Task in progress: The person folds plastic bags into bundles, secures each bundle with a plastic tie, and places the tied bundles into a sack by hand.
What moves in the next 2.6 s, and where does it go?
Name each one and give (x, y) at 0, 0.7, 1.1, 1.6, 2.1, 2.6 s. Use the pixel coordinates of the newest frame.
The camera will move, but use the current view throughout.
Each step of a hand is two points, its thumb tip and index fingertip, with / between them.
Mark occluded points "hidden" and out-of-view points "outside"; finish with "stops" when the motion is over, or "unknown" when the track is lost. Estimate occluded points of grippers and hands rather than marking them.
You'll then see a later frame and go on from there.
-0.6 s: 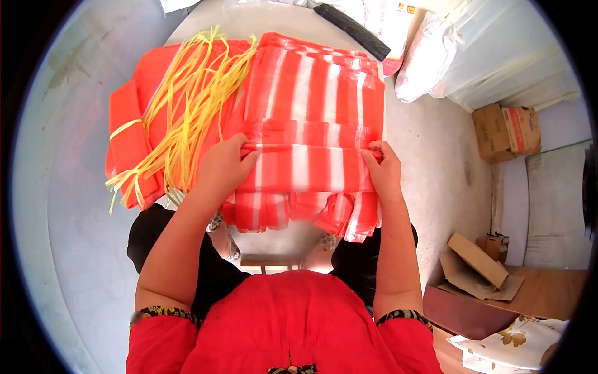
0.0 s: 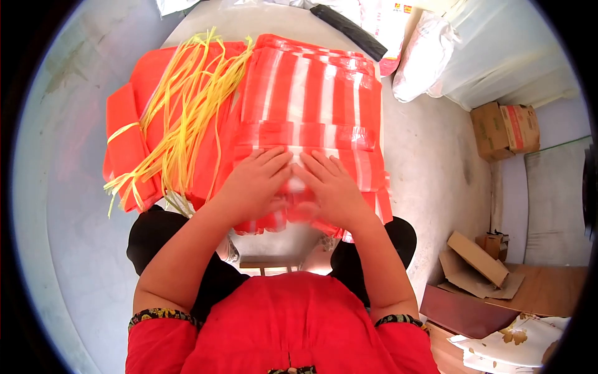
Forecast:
red and white striped plastic bag bundle: (306, 171) (304, 154) (298, 140) (307, 134) (283, 154) (286, 148)
left hand: (281, 195)/(293, 163) (251, 165)/(252, 135) (280, 160)/(289, 130) (258, 152)/(262, 135) (256, 173)/(259, 136) (272, 161)/(281, 130)
right hand: (303, 200)/(298, 166) (365, 164)/(367, 145) (305, 161)/(296, 129) (372, 138)/(364, 116) (295, 182)/(293, 169) (277, 180)/(276, 163)

